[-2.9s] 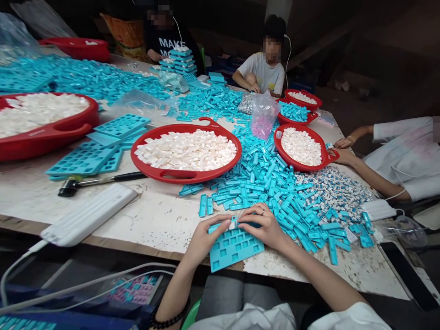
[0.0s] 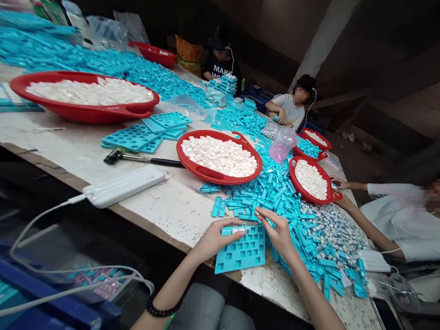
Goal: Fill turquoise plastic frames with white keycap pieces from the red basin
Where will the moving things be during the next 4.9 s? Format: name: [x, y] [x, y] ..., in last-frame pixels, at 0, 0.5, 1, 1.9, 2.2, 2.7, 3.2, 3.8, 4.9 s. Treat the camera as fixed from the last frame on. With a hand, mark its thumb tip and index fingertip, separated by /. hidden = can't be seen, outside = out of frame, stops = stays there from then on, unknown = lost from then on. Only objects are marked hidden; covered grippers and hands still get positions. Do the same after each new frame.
right hand: [259, 218]/[255, 209] [249, 237]/[246, 231] [247, 238]/[243, 230] [242, 236]/[243, 224] [241, 238]/[240, 228] [243, 236]/[241, 228] [243, 234]/[242, 227] [243, 234]/[242, 229] [312, 211]/[310, 211]

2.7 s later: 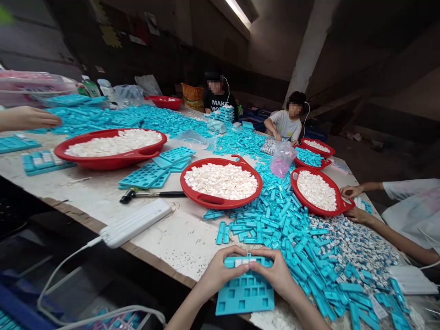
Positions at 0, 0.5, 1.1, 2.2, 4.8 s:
left hand: [250, 266]/[248, 258] [253, 261]/[248, 258] [254, 260]/[248, 258] [251, 254]/[249, 251] [248, 260]/[249, 252]
right hand: [248, 264]/[246, 253] [248, 261]/[248, 253] [248, 261]/[248, 255] [323, 224]/[323, 224] [211, 229]/[206, 229]

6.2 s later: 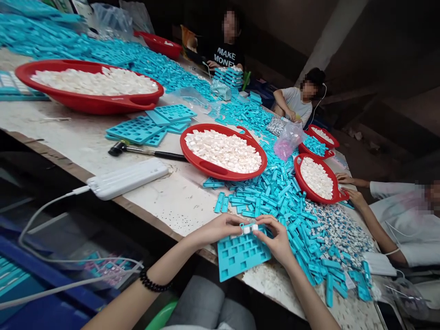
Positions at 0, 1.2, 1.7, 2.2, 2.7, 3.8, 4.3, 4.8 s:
turquoise plastic frame with square sockets: [243, 250] [245, 255] [244, 257] [246, 255] [246, 260] [244, 270] [249, 262] [254, 254]
left hand: [246, 234]/[255, 229] [257, 239]/[258, 229] [258, 242]/[256, 231] [259, 240]/[257, 233] [254, 244]/[254, 238] [255, 248]/[251, 245] unknown
right hand: [255, 231]/[256, 226] [252, 242]/[254, 225] [253, 238]/[254, 229] [254, 236]/[255, 230] [252, 239]/[253, 231] [296, 210]/[294, 211] [319, 213]/[318, 210] [260, 241]/[260, 228]

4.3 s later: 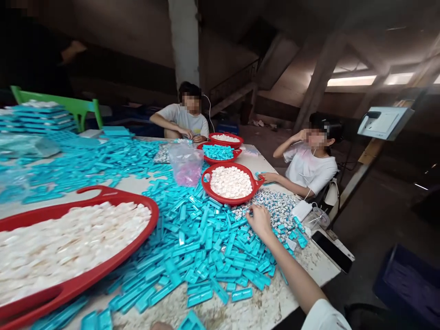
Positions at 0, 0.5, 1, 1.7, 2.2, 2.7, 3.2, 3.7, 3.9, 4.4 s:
right hand: [249, 212]/[248, 211] [184, 323]/[178, 306] [181, 329]/[177, 321] [184, 328]/[179, 322] [188, 324]/[180, 322] [187, 328]/[179, 324] [226, 227]/[223, 221] [230, 219]/[226, 218] [225, 228]/[216, 220] [222, 235]/[221, 233]

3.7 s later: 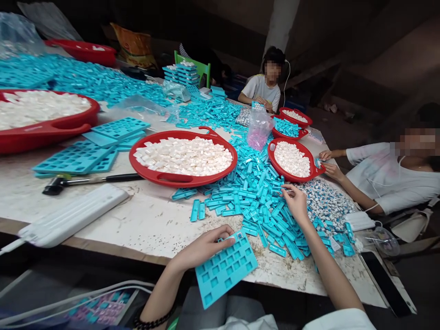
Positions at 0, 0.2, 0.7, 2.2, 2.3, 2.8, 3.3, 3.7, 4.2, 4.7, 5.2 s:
left hand: [236, 239]/[235, 241] [236, 239]/[235, 240] [235, 240]/[236, 238] [245, 238]/[246, 241] [244, 239]/[245, 242] [245, 241]/[246, 241] [244, 239]/[246, 240] [243, 240]/[244, 242] [244, 247]/[249, 239] [245, 247]/[249, 237] [244, 243]/[249, 233]
right hand: [283, 188]/[280, 186] [279, 193]/[273, 183] [275, 197]/[273, 195] [241, 240]/[237, 237] [240, 241]/[236, 237] [235, 239]/[234, 233] [237, 235]/[234, 234] [237, 235]/[238, 238] [239, 234]/[238, 237] [240, 236]/[235, 240] [240, 237]/[237, 232]

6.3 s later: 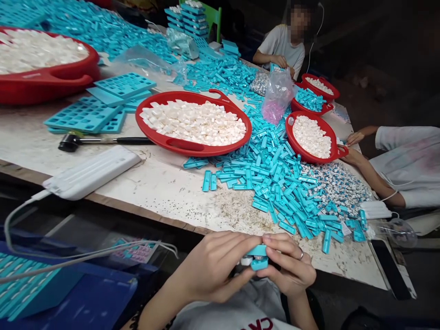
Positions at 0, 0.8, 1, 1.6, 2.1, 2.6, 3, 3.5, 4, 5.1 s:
turquoise plastic frame with square sockets: [258, 257] [259, 256] [258, 253] [232, 222] [230, 234] [231, 233] [227, 232] [227, 232] [226, 231] [226, 236]
left hand: [256, 266]/[264, 245] [255, 264]/[264, 244] [257, 261]/[264, 243] [232, 201]/[234, 193] [250, 210]/[252, 204] [223, 216]/[222, 214] [222, 214]/[228, 213] [222, 213]/[228, 213] [222, 213]/[228, 213] [198, 195]/[194, 214]
right hand: [259, 273]/[267, 251] [262, 266]/[266, 250] [263, 259]/[262, 247] [283, 217]/[278, 208] [319, 178]/[317, 176] [310, 182]/[310, 179] [248, 217]/[244, 215] [250, 216]/[244, 215] [251, 216]/[246, 214] [270, 228]/[283, 252]

